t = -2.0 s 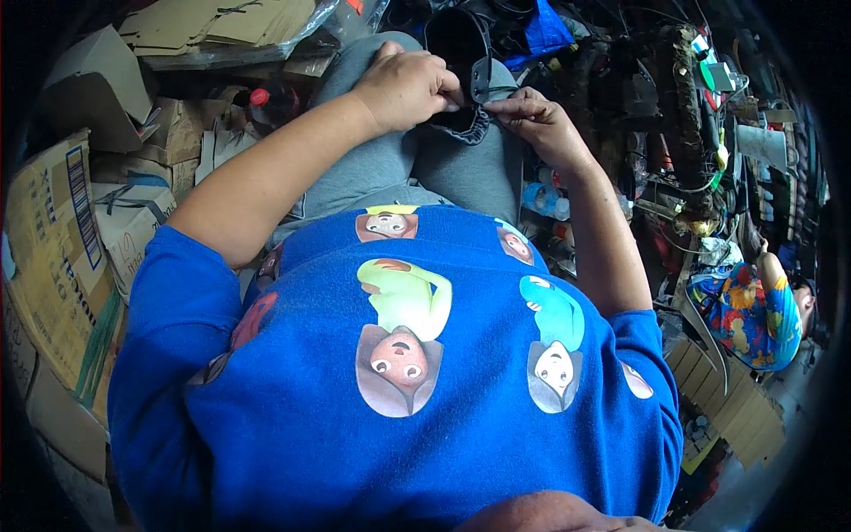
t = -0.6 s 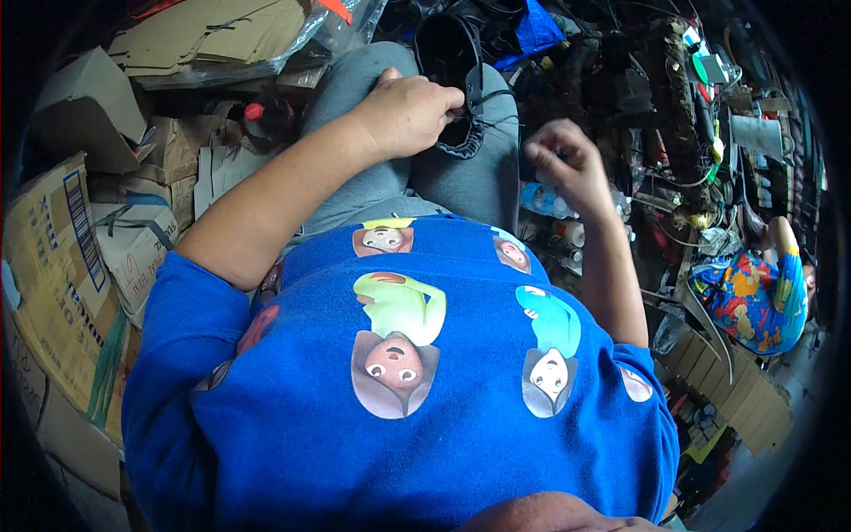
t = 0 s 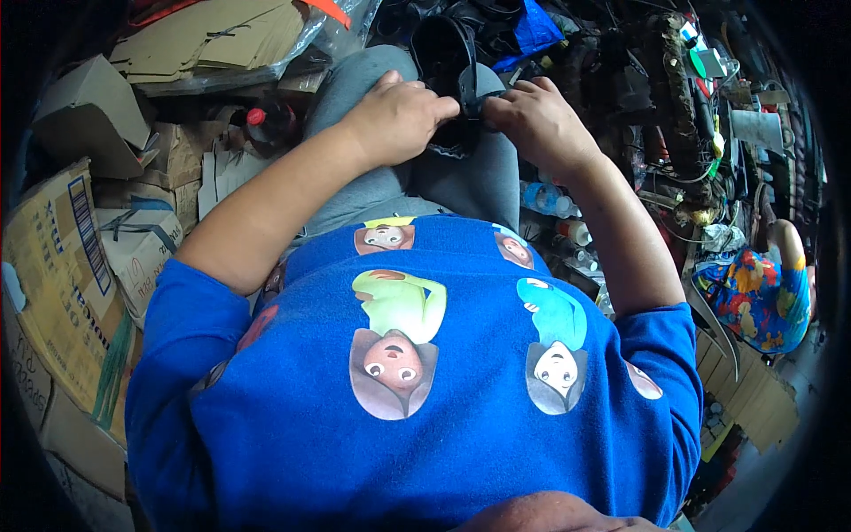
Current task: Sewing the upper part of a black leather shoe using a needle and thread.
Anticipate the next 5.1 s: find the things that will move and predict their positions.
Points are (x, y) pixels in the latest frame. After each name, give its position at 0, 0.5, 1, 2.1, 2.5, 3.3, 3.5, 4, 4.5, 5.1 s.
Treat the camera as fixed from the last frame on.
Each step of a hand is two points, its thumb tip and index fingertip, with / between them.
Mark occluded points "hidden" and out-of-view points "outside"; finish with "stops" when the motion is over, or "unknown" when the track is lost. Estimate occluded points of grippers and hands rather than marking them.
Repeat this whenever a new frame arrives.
black leather shoe: (449, 77) (440, 41) (440, 41) (455, 84) (454, 87) (445, 82) (445, 82) (445, 82) (445, 82) (451, 87)
needle with black thread: (476, 112) (502, 85) (526, 129) (489, 118) (492, 118) (499, 119) (511, 122) (429, 109) (422, 90) (526, 102)
left hand: (427, 122)/(436, 117) (483, 129)/(477, 132) (278, 86)/(280, 78) (457, 114)/(470, 108) (449, 113)/(460, 103) (386, 148)/(397, 119) (347, 143)/(357, 123) (357, 108)/(350, 99) (337, 5)/(314, 44) (479, 102)/(456, 75)
right hand: (501, 121)/(493, 117) (532, 64)/(515, 68) (632, 135)/(626, 128) (498, 131)/(491, 120) (491, 126)/(487, 126) (532, 125)/(521, 128) (592, 120)/(571, 117) (505, 128)/(519, 138) (509, 143)/(523, 152) (556, 108)/(537, 107)

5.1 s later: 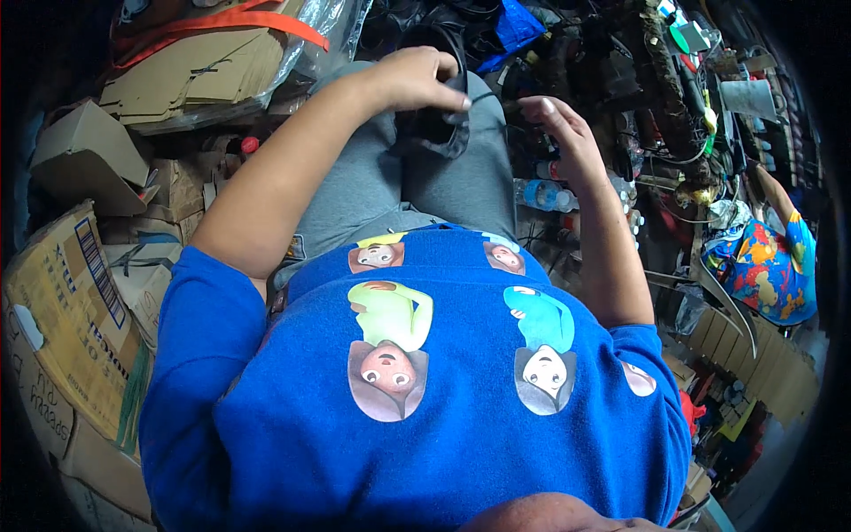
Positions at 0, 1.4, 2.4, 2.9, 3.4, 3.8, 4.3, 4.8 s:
black leather shoe: (436, 96) (435, 100) (459, 100) (438, 98) (432, 97) (432, 92) stops
needle with black thread: (512, 101) (471, 127) (494, 122) (431, 94) (360, 75) (347, 82) (329, 92) (397, 111)
left hand: (465, 107)/(440, 83) (431, 130)/(440, 110) (480, 117)/(493, 111) (425, 55)/(436, 48) (244, 63)/(254, 49) (394, 63)/(403, 56) (251, 78)/(254, 84) unknown
right hand: (542, 104)/(524, 105) (502, 140)/(487, 126) (517, 131)/(511, 127) (485, 128)/(486, 122) (479, 128)/(471, 120) (479, 128)/(473, 120) (473, 118)/(465, 111) (483, 118)/(464, 87)

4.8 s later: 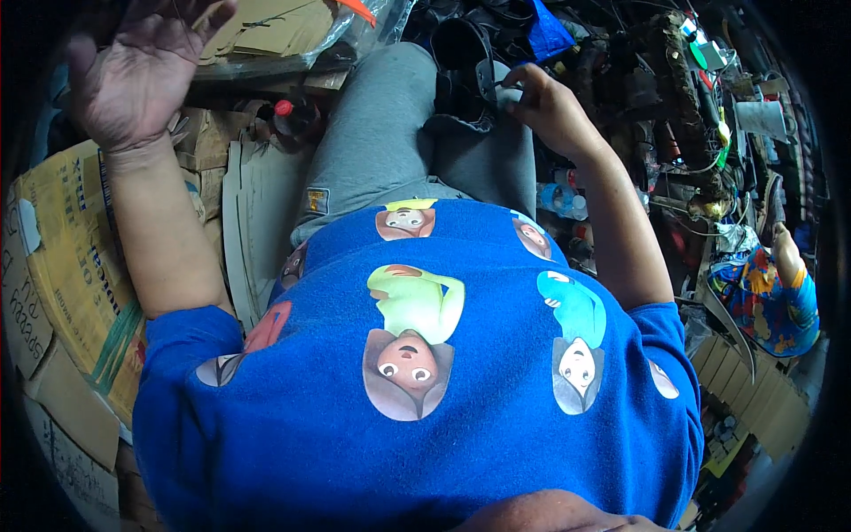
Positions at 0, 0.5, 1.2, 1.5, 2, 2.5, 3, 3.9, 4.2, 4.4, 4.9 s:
needle with black thread: (445, 73) (380, 60) (470, 99) (469, 99) (465, 105) (478, 101) (475, 100) (475, 101) (490, 103) (489, 112) (506, 113)
left hand: (90, 43)/outside (287, 9)/outside (450, 97)/(464, 93) (449, 98)/(464, 94) (448, 108)/(459, 102) (457, 101)/(462, 96) (446, 103)/(450, 91) (455, 109)/(459, 95) (470, 103)/(468, 95) (466, 107)/(469, 104) (457, 104)/(459, 101)
right hand: (512, 110)/(497, 79) (520, 114)/(500, 78) (514, 102)/(513, 83) (513, 100)/(512, 84) (513, 109)/(515, 82) (505, 114)/(496, 101) (504, 115)/(495, 100) (504, 114)/(495, 98) (497, 111)/(493, 98) (492, 115)/(497, 111) (519, 120)/(519, 114)

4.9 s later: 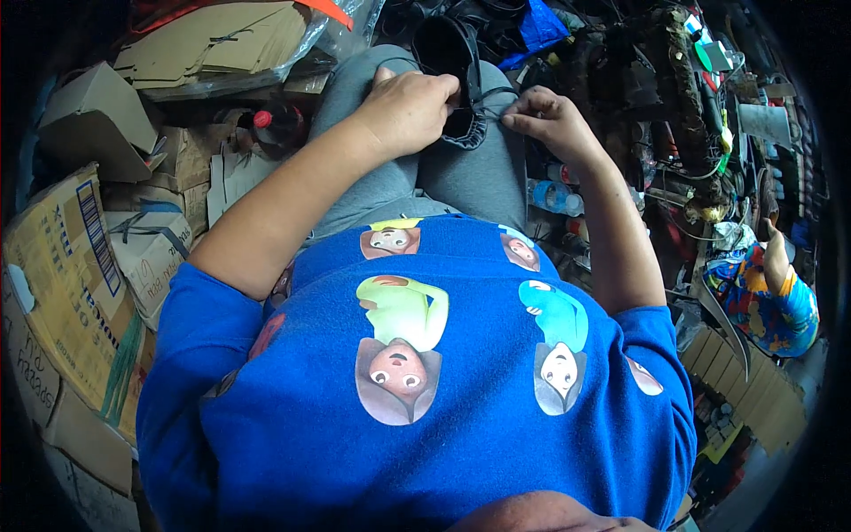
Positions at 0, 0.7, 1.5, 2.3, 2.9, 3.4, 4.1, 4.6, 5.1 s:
needle with black thread: (495, 116) (520, 103) (516, 108) (491, 97) (503, 116) (491, 107) (488, 119) (493, 116) (500, 112)
left hand: (441, 109)/(444, 105) (448, 113)/(456, 110) (446, 112)/(451, 109) (361, 61)/(366, 65) (354, 82)/(359, 61) (455, 98)/(459, 75) (457, 99)/(474, 85) (453, 97)/(472, 87) (374, 98)/(388, 80)
right hand: (508, 124)/(509, 116) (539, 101)/(540, 102) (539, 98)/(538, 89) (602, 80)/(588, 79) (589, 112)/(582, 101) (504, 112)/(497, 102) (503, 131)/(491, 115) (504, 105)/(490, 107) (561, 109)/(548, 112)

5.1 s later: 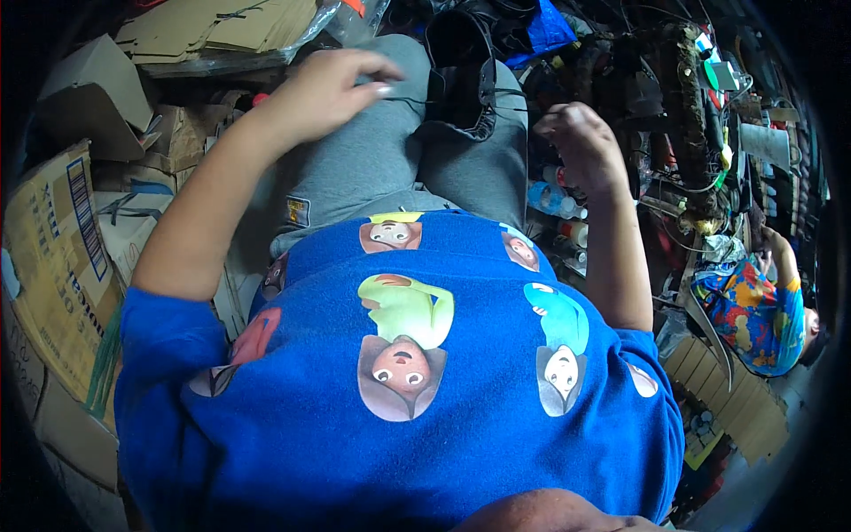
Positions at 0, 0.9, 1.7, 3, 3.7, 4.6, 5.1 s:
black leather shoe: (459, 77) (459, 77) (468, 80) (470, 77) (465, 78) (461, 73) (476, 109)
needle with black thread: (512, 112) (530, 127) (512, 114) (480, 104) (495, 107) (470, 101) (521, 76)
left hand: (387, 87)/(401, 70) (332, 74)/(334, 61) (465, 100)/(467, 62) (446, 91)/(460, 93) (442, 91)/(455, 90) (440, 101)/(431, 91) (470, 66)/(471, 63)
right hand: (572, 114)/(557, 116) (605, 126)/(580, 110) (529, 133)/(526, 122) (515, 126)/(506, 78) (509, 125)/(509, 97) (501, 115)/(505, 114) (595, 36)/(566, 39)

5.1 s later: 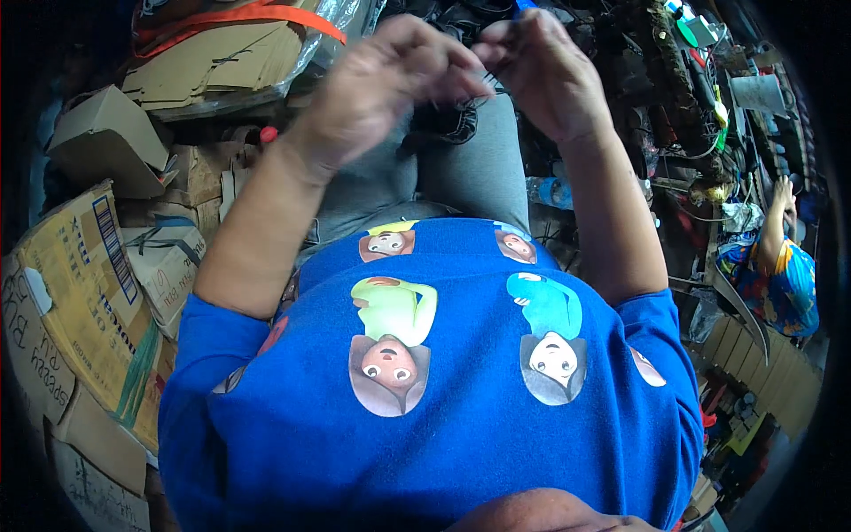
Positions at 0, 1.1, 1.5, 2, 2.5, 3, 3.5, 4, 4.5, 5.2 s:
black leather shoe: (445, 112) (456, 98) (472, 53) (475, 92) (479, 126) (472, 127) (471, 128) (469, 129) (483, 134) (541, 122)
needle with black thread: (487, 73) (544, 114) (575, 102) (564, 87) (624, 132) (581, 108) (495, 106) (493, 104) (495, 104) hidden
left hand: (431, 74)/(433, 71) (436, 70)/(487, 72) (481, 22)/(464, 1) (472, 52)/(482, 13) (478, 87)/(478, 82) (476, 89)/(475, 90) (474, 92)/(471, 94) (475, 93)/(471, 96) (480, 100)/(473, 95) (518, 107)/(531, 86)
right hand: (552, 20)/(527, 29) (589, 134)/(595, 119) (564, 119)/(585, 93) (593, 121)/(572, 111) (746, 203)/(747, 178) (662, 120)/(663, 96) (506, 117)/(503, 107) (502, 116)/(500, 108) (504, 115)/(502, 104) (548, 106)/(549, 97)

